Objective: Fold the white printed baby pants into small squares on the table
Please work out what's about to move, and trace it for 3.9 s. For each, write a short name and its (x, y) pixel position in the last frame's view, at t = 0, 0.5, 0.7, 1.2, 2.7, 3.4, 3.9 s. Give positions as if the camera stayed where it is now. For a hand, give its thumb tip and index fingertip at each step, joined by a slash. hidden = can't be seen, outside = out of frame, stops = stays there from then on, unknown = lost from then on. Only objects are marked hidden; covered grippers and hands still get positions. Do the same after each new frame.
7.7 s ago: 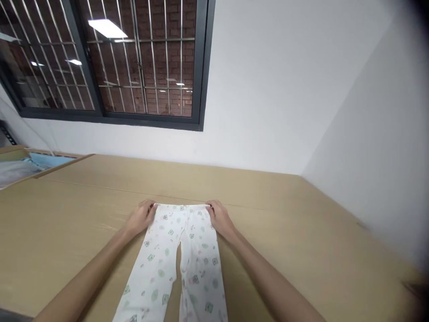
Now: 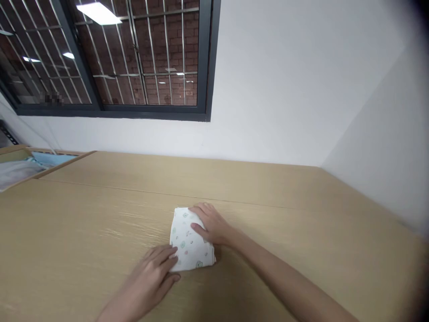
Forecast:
white printed baby pants: (191, 239) (188, 223) (189, 218) (188, 218) (190, 215) (199, 226) (199, 222)
left hand: (174, 270)/(181, 261) (174, 217)/(173, 226) (172, 209)/(174, 211) (175, 208)/(176, 199) (180, 224)/(184, 213) (189, 234)/(190, 220) (210, 265)/(211, 247)
right hand: (193, 226)/(188, 213) (200, 226)/(197, 222) (198, 210)/(199, 206) (197, 209)/(196, 205) (202, 219)/(194, 208) (202, 204)/(204, 198) (189, 241)/(178, 237)

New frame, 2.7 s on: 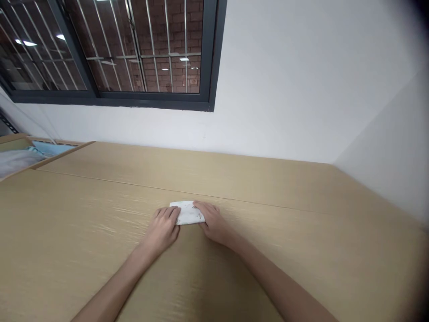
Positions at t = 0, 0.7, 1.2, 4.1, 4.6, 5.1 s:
white printed baby pants: (188, 213) (198, 225) (197, 222) hidden hidden hidden
left hand: (177, 222)/(182, 211) (186, 234)/(188, 219) (207, 268)/(210, 248) unknown
right hand: (201, 218)/(193, 206) (201, 202)/(204, 195) (186, 243)/(174, 238) outside outside (222, 217)/(205, 216)

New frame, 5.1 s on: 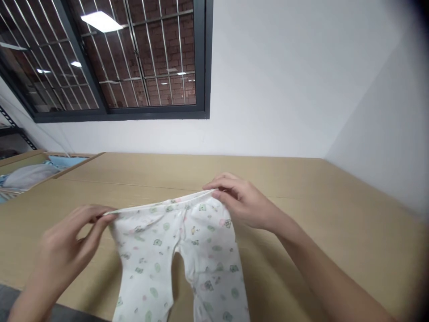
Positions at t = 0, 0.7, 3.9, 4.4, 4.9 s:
white printed baby pants: (178, 259) (201, 242) (179, 227) (180, 239) (188, 240)
left hand: (110, 216)/(110, 216) (183, 193)/(179, 192) (185, 285)/(187, 272) unknown
right hand: (214, 190)/(203, 191) (221, 192)/(218, 193) (157, 269)/(145, 249) (178, 196)/(178, 186) (184, 201)/(179, 189)

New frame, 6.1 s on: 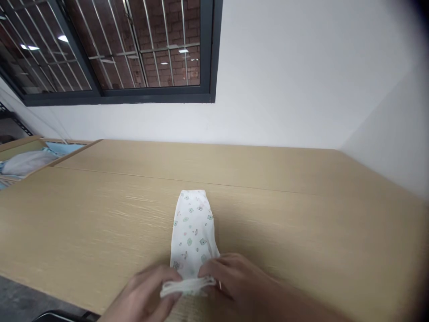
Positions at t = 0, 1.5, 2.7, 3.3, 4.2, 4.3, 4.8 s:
white printed baby pants: (192, 241) (193, 217) (194, 216) (193, 201) stops
left hand: (174, 294)/(179, 282) (194, 266)/(193, 248) (177, 238)/(183, 236) (182, 199)/(179, 202) (200, 207)/(192, 189) (199, 208)/(192, 190) (185, 202)/(182, 187)
right hand: (209, 290)/(210, 294) (174, 250)/(164, 234) (205, 252)/(200, 231) (204, 193)/(206, 198) (192, 201)/(188, 189) (193, 201)/(189, 190) (198, 198)/(198, 185)

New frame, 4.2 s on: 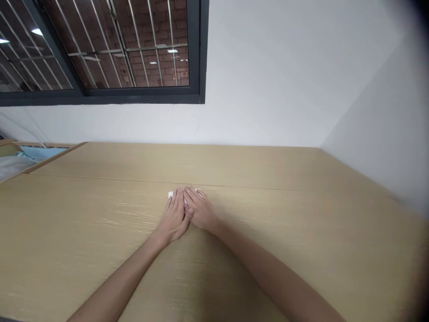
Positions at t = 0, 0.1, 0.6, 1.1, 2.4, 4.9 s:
white printed baby pants: (185, 201) (185, 201) (184, 201) (188, 198) (192, 212) hidden
left hand: (192, 209)/(184, 191) (191, 210)/(184, 192) (176, 205)/(173, 190) (177, 207)/(180, 194) (203, 248)/(205, 224) unknown
right hand: (184, 204)/(180, 192) (184, 204)/(181, 193) (190, 200)/(189, 187) (198, 203)/(191, 192) (189, 212)/(182, 204) outside

